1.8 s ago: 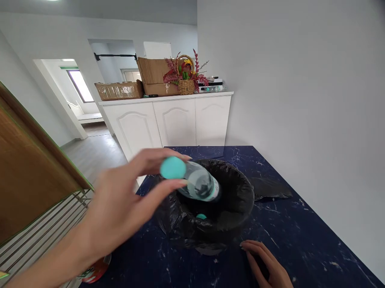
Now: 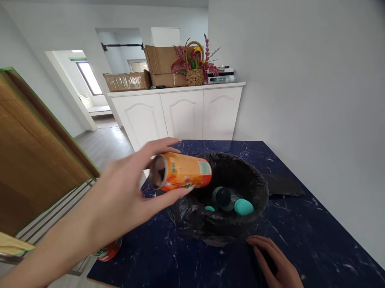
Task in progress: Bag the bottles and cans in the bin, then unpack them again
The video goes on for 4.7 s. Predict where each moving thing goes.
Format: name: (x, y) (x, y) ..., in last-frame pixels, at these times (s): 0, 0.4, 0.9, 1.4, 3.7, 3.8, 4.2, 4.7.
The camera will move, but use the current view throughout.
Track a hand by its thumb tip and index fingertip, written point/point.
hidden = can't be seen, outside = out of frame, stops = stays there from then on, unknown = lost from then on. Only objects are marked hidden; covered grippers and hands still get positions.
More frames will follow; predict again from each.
orange soda can: (182, 172) (219, 182) (219, 182) (219, 182) hidden hidden hidden hidden
orange soda can: (109, 250) (109, 250) (108, 244) (159, 180) (211, 187) stops
left hand: (184, 191)/(174, 143) (164, 206)/(163, 168) (112, 239)/(115, 218) (180, 187)/(143, 142) (156, 228)/(157, 206) (157, 228)/(157, 206) (157, 228)/(157, 207) (158, 227)/(158, 209)

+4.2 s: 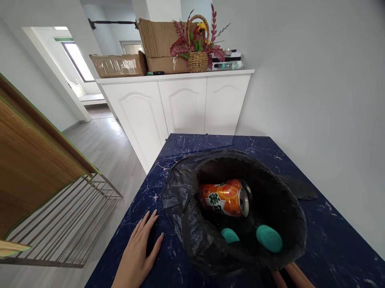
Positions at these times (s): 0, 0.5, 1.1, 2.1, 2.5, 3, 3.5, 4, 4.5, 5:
black trash bag: (232, 214) (232, 214) (232, 209) (244, 174) (232, 178) (233, 183) (224, 179) (227, 173) (223, 183) (225, 186)
left hand: (159, 237)/(158, 214) (160, 236)/(159, 216) (174, 195)/(183, 199) (160, 135)/(148, 147) (166, 133)/(152, 137) unknown

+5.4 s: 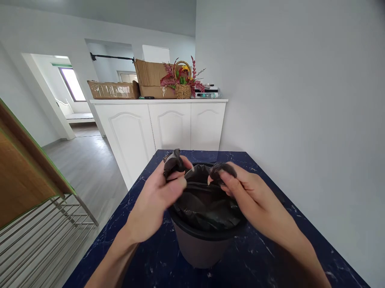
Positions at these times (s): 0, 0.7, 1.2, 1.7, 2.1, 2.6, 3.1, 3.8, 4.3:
black trash bag: (206, 200) (204, 196) (213, 196) (216, 207) (222, 206) (222, 215) (221, 203) (213, 200) (208, 196)
left hand: (190, 174)/(191, 172) (180, 164)/(181, 171) (192, 192)/(193, 220) (234, 247)/(238, 206) (220, 244)/(212, 184) (199, 206)/(206, 218) (197, 203)/(205, 223) (194, 172)/(209, 183) (166, 150)/(169, 166)
right hand: (220, 174)/(215, 189) (226, 171)/(214, 189) (217, 173)/(208, 177) unknown

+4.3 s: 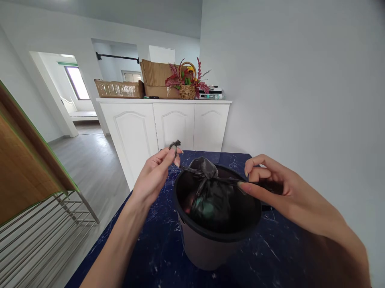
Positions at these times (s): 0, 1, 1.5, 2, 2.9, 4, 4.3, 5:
black trash bag: (212, 196) (203, 198) (332, 134) (381, 227) (315, 231) (321, 230) stops
mauve plastic waste bin: (214, 230) (214, 230) (214, 230) (209, 223) (198, 198) (194, 196) stops
left hand: (176, 147)/(179, 163) (169, 150)/(178, 150) (186, 171)/(183, 150) (184, 180)/(196, 160) (173, 171)/(185, 157) (169, 169)/(180, 156) (170, 163)/(180, 152) (172, 182)/(178, 207)
right hand: (241, 180)/(250, 180) (203, 174)/(212, 178) outside outside (280, 239)/(289, 237) (229, 213)/(227, 210) (223, 199)/(222, 196) (228, 195)/(227, 191)

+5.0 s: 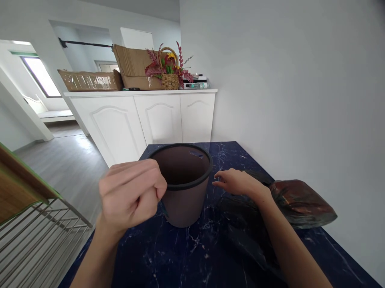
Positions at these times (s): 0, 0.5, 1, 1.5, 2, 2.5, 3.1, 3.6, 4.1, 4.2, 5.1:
black trash bag: (253, 177) (235, 178) (235, 176) (236, 176) (236, 176) (238, 175) (238, 175) (226, 157) (225, 155) (226, 158) (183, 169)
left hand: (147, 177)/(154, 201) (154, 178)/(160, 199) (148, 179)/(158, 195) (145, 179)/(157, 195) (148, 181)/(159, 196) (150, 181)/(161, 197) (148, 179)/(160, 198) (153, 176)/(164, 196) (165, 158)/(172, 157) (181, 163)/(182, 151) (174, 176)/(162, 192)
right hand: (215, 184)/(215, 180) (226, 182)/(227, 185) (234, 192)/(233, 195) (228, 197)/(229, 193) (228, 197)/(230, 192) (228, 189)/(229, 184) (227, 190)/(229, 184) (236, 148)/(231, 142) (263, 140)/(266, 116) (269, 143)/(270, 118) (231, 173)/(225, 164)

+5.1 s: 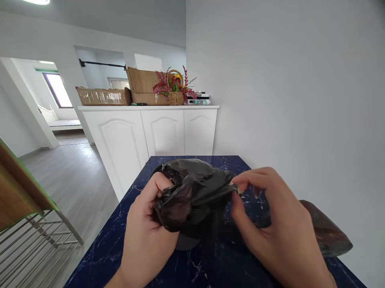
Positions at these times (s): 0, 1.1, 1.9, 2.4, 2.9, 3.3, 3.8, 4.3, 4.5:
black trash bag: (197, 196) (223, 188) (172, 213) (89, 205) hidden (144, 202) (156, 198) (169, 202) (174, 204)
left hand: (182, 196)/(171, 213) (139, 173)/(139, 166) (103, 157)/(125, 145) unknown
right hand: (238, 194)/(232, 186) (307, 173)/(315, 146) (260, 180)/(299, 146) (188, 155)/(184, 124) (191, 178)/(175, 164) (192, 191)/(179, 165) (193, 158)/(184, 145) (208, 153)/(198, 165) (223, 182)/(220, 171)

